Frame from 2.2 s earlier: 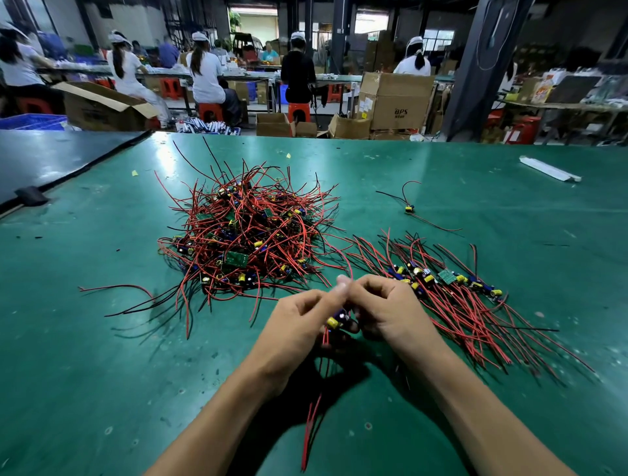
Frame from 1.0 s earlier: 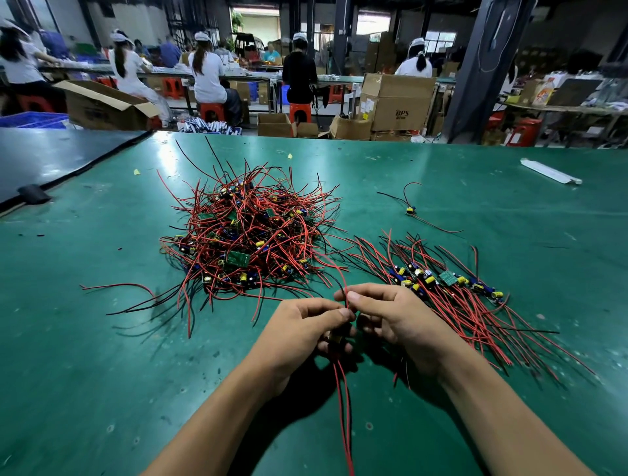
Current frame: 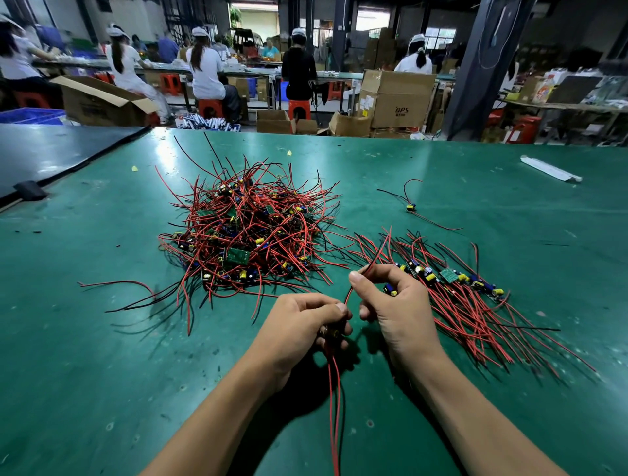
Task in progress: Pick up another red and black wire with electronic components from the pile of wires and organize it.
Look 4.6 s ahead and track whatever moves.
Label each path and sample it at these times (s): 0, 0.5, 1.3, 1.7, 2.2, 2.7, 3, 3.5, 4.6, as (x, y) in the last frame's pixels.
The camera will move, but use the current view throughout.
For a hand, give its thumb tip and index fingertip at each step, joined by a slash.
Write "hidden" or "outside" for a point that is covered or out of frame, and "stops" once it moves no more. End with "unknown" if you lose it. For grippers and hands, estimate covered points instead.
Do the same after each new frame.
red and black wire with small circuit board: (334, 334) (325, 343) (320, 343) (325, 341) (327, 337) (328, 337) (329, 340) (319, 324) (351, 269)
left hand: (346, 310)/(351, 317) (346, 309)/(350, 317) (345, 314)/(349, 318) (344, 307)/(347, 319) (346, 306)/(350, 320) (348, 307)/(353, 321) (349, 309)/(352, 321) (319, 272)/(338, 291) (332, 299)/(339, 268)
right hand: (349, 274)/(358, 281) (336, 297)/(346, 296) (372, 256)/(374, 285) (340, 284)/(339, 297) (362, 264)/(366, 288) (389, 251)/(373, 282) (386, 254)/(374, 281) (393, 250)/(353, 275) (366, 263)/(367, 285)

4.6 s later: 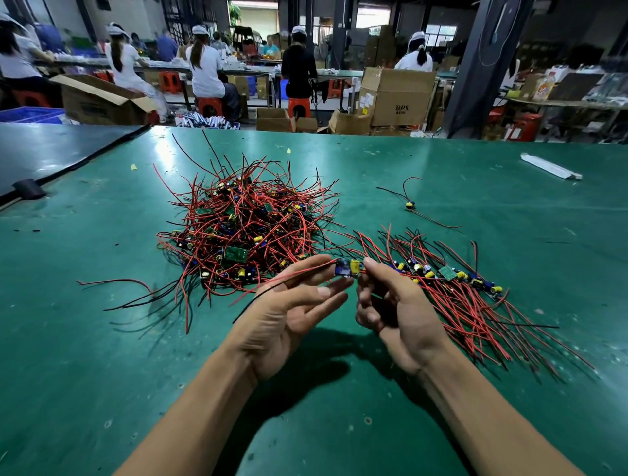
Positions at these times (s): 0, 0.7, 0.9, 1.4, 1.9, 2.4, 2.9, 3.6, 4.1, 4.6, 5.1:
red and black wire with small circuit board: (349, 267) (343, 323) (342, 324) (336, 336) (334, 344) (337, 341) (329, 354) (330, 351) (327, 351) (327, 341) (331, 310)
left hand: (330, 297)/(337, 266) (348, 315)/(340, 309) (347, 316)/(338, 310) (343, 310)/(349, 316) (349, 324)/(345, 327) (350, 313)/(353, 329) (353, 331)/(352, 340) (352, 329)/(356, 331) (356, 332)/(357, 337) (344, 303)/(350, 318) (291, 257)/(332, 279)
right hand: (363, 260)/(365, 283) (339, 287)/(355, 304) (346, 279)/(339, 300) (330, 292)/(322, 295) (337, 283)/(334, 301) (338, 275)/(333, 305) (337, 283)/(336, 306) (349, 273)/(343, 289) (373, 253)/(364, 281) (404, 239)/(361, 270) (357, 256)/(349, 273)

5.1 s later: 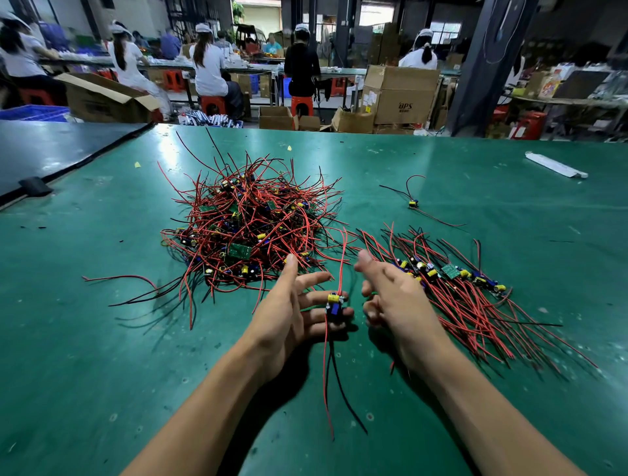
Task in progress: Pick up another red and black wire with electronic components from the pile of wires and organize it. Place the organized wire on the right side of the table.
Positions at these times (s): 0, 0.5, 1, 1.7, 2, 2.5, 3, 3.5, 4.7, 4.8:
red and black wire with small circuit board: (335, 307) (378, 282) (384, 282) (393, 281) (398, 281) stops
red and black wire with small circuit board: (288, 261) (288, 261) (288, 262) (300, 278) (341, 292) (342, 275) (340, 284) (341, 280) (347, 328) (346, 330)
left hand: (295, 254)/(335, 276) (303, 277)/(307, 275) (282, 273)/(275, 259) (307, 283)/(301, 290) (344, 299)/(340, 301) (324, 276)/(311, 265) (326, 267)/(332, 288) (337, 289)/(329, 279) (354, 312)/(350, 316) (353, 312)/(351, 317)
right hand: (360, 254)/(352, 271) (373, 281)/(372, 268) (349, 296)/(351, 287) (350, 296)/(353, 285) (336, 304)/(334, 271) (339, 287)/(343, 267) (330, 299)/(337, 278) (351, 274)/(343, 269) (339, 274)/(350, 302) (335, 281)/(352, 305)

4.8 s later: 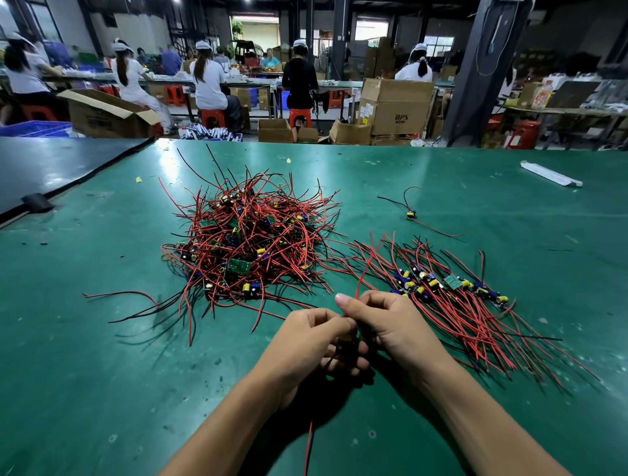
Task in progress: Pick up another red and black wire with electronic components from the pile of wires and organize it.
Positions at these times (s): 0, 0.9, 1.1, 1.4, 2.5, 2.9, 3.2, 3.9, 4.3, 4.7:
red and black wire with small circuit board: (346, 344) (347, 356) (339, 347) (338, 354) (334, 351) (334, 354) (332, 354) (310, 283) (335, 275) (333, 329)
left hand: (353, 325)/(351, 331) (356, 332)/(364, 341) (347, 320)/(351, 336) (354, 329)/(351, 344) (356, 324)/(359, 342) (358, 326)/(363, 346) (355, 325)/(360, 341) (309, 275)/(314, 264) (334, 304)/(341, 290) (341, 310)/(347, 314)
right hand: (335, 295)/(352, 319) (351, 278)/(352, 306) (336, 293)/(335, 317) (345, 285)/(343, 310) (369, 273)/(379, 289) (393, 262)/(394, 284) (395, 254)/(384, 278) (307, 313)/(321, 320) (358, 276)/(350, 294) (339, 302)/(338, 304)

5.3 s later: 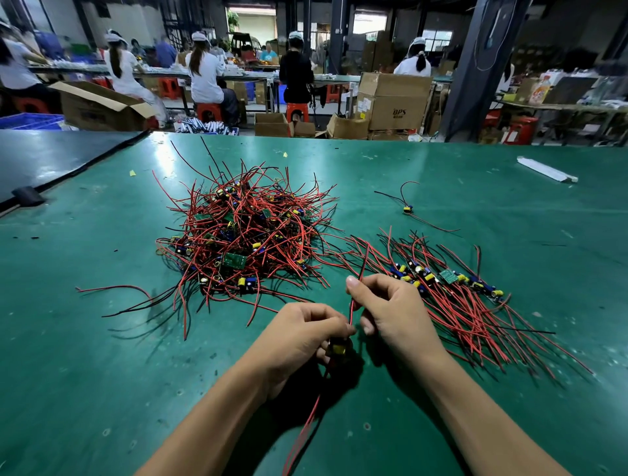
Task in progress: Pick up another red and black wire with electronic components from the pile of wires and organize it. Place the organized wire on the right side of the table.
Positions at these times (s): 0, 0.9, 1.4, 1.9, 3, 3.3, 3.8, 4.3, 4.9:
red and black wire with small circuit board: (339, 348) (330, 353) (326, 353) (325, 357) (353, 283) (388, 285) hidden hidden (367, 294)
red and black wire with small circuit board: (246, 283) (246, 283) (246, 283) (246, 283) (246, 283) (246, 283) (254, 289) (257, 291) (300, 269)
left hand: (353, 329)/(352, 333) (356, 322)/(354, 335) (354, 329)/(356, 338) (357, 331)/(359, 340) (310, 280)/(317, 272) (290, 301)/(301, 287) (309, 311)/(313, 303) (317, 328)/(316, 321) (291, 297)/(295, 285)
right hand: (347, 278)/(352, 300) (366, 259)/(353, 300) (359, 266)/(351, 295) (384, 253)/(379, 279) (351, 288)/(358, 282) (367, 277)/(372, 270) (350, 297)/(352, 293) (317, 325)/(311, 305) (385, 256)/(378, 265)

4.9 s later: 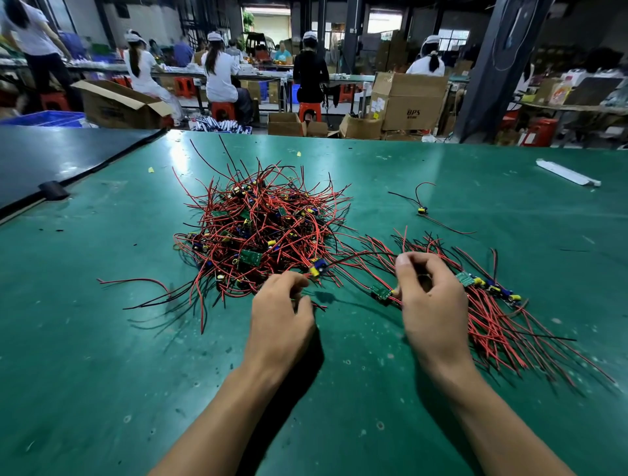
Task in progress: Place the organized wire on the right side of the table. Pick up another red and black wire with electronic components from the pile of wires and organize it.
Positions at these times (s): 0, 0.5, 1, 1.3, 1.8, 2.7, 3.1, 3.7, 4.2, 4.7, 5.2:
red and black wire with small circuit board: (318, 267) (352, 306) (360, 318) (362, 322) (356, 338) (341, 346) (341, 344) (336, 343) (332, 344) (329, 345) (326, 271)
left hand: (305, 295)/(310, 283) (357, 310)/(356, 296) (371, 320)/(373, 318) (360, 323)/(377, 319) (362, 321)/(374, 328) (360, 320)/(364, 333) (361, 317)/(359, 335) (363, 320)/(362, 336) (361, 324)/(360, 340) (361, 323)/(358, 341) (319, 264)/(329, 260)
right hand: (402, 256)/(394, 265) (424, 245)/(408, 257) (351, 286)/(347, 290) (354, 291)/(349, 301) (347, 290)/(341, 303) (377, 266)/(363, 300) (364, 278)/(353, 294) (413, 249)/(386, 277) (398, 263)/(387, 288) (406, 255)/(387, 285) (331, 318)/(339, 311)

